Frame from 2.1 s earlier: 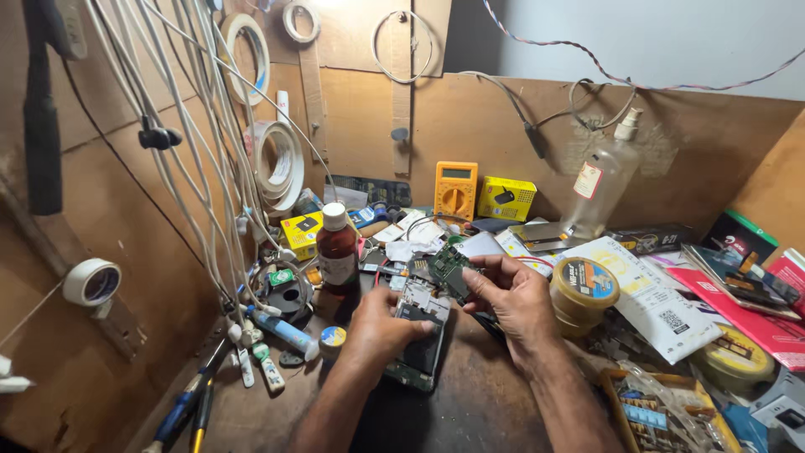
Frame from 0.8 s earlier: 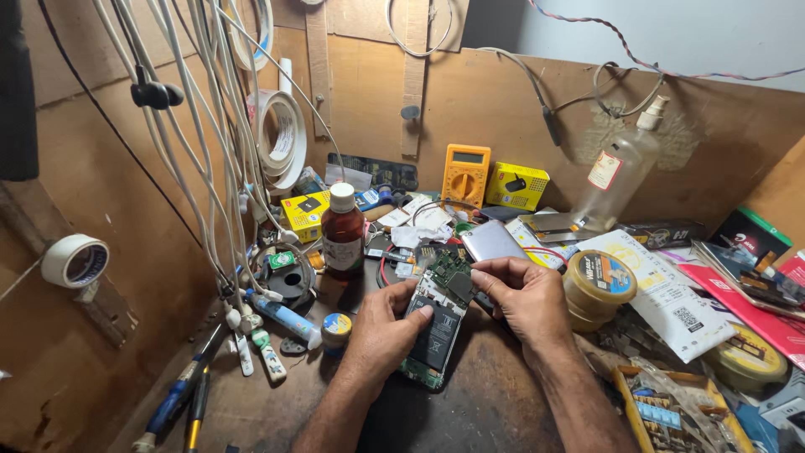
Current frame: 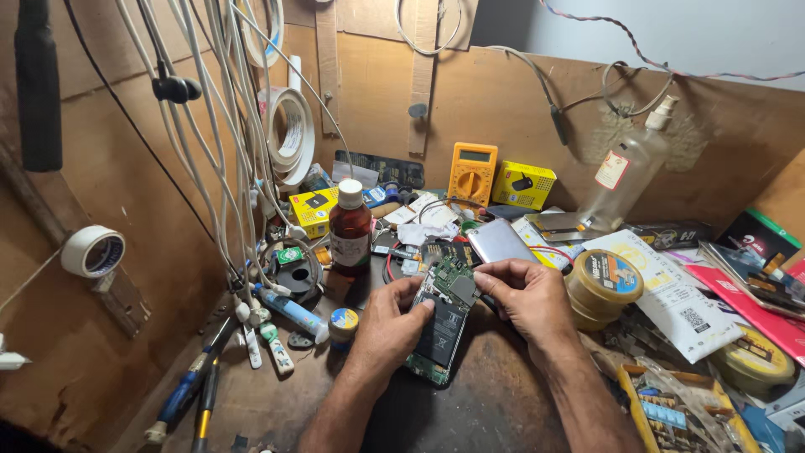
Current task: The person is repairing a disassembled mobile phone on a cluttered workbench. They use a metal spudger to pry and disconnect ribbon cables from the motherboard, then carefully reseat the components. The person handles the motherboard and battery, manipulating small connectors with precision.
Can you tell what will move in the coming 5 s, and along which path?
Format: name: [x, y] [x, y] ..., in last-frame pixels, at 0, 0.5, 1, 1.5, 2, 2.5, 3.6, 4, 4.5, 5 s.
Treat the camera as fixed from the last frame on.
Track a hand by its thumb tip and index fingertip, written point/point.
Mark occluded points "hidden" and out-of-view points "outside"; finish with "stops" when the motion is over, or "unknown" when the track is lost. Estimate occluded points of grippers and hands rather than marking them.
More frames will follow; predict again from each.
green phone motherboard: [454, 281] [456, 283] [456, 283] [465, 277] [480, 263] [462, 274] [452, 289] stops
left hand: [431, 303]/[432, 285] [429, 302]/[437, 282] [431, 301]/[441, 284] [431, 298]/[433, 285] [439, 281]/[426, 275] [425, 271]/[419, 283] stops
right hand: [477, 278]/[475, 275] [476, 277]/[474, 275] [478, 278]/[475, 275] [488, 272]/[487, 270] [502, 263]/[502, 259] [484, 272]/[481, 268] [474, 280]/[470, 272] [471, 279]/[469, 274] [472, 282]/[476, 273] [475, 285]/[472, 273]

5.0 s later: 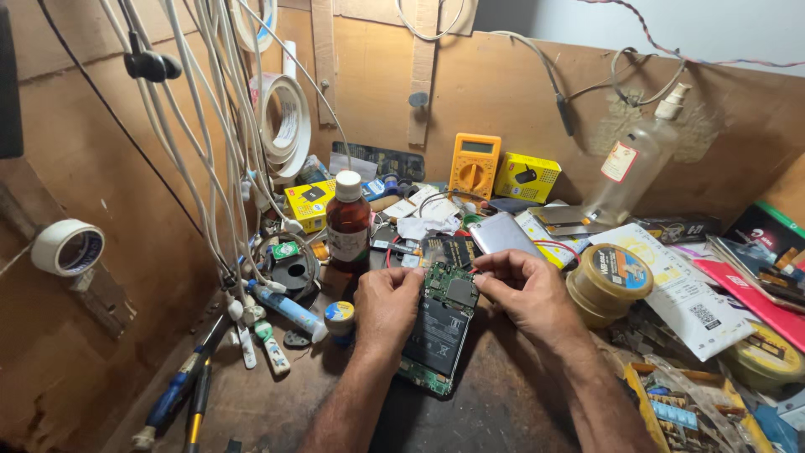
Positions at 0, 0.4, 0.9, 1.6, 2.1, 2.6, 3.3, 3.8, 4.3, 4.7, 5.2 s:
left hand: [420, 267]/[418, 280] [421, 268]/[418, 280] [418, 278]/[425, 267] [411, 274]/[425, 268] [415, 267]/[424, 270] [432, 272]/[426, 277] [431, 271]/[429, 278] [434, 274]/[431, 278] stops
right hand: [477, 280]/[474, 268] [480, 264]/[470, 271] [474, 273]/[470, 274] [473, 280]/[469, 277] [473, 283]/[469, 281] [486, 273]/[471, 270] [473, 288]/[462, 278] [474, 283]/[466, 279] stops

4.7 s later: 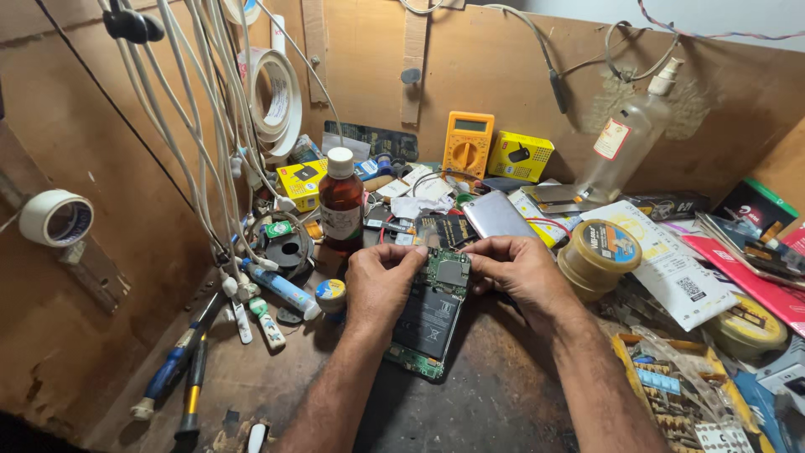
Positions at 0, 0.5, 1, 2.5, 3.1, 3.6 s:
left hand: [424, 249]/[415, 254] [426, 253]/[418, 257] [426, 257]/[419, 258] [437, 264]/[420, 238] stops

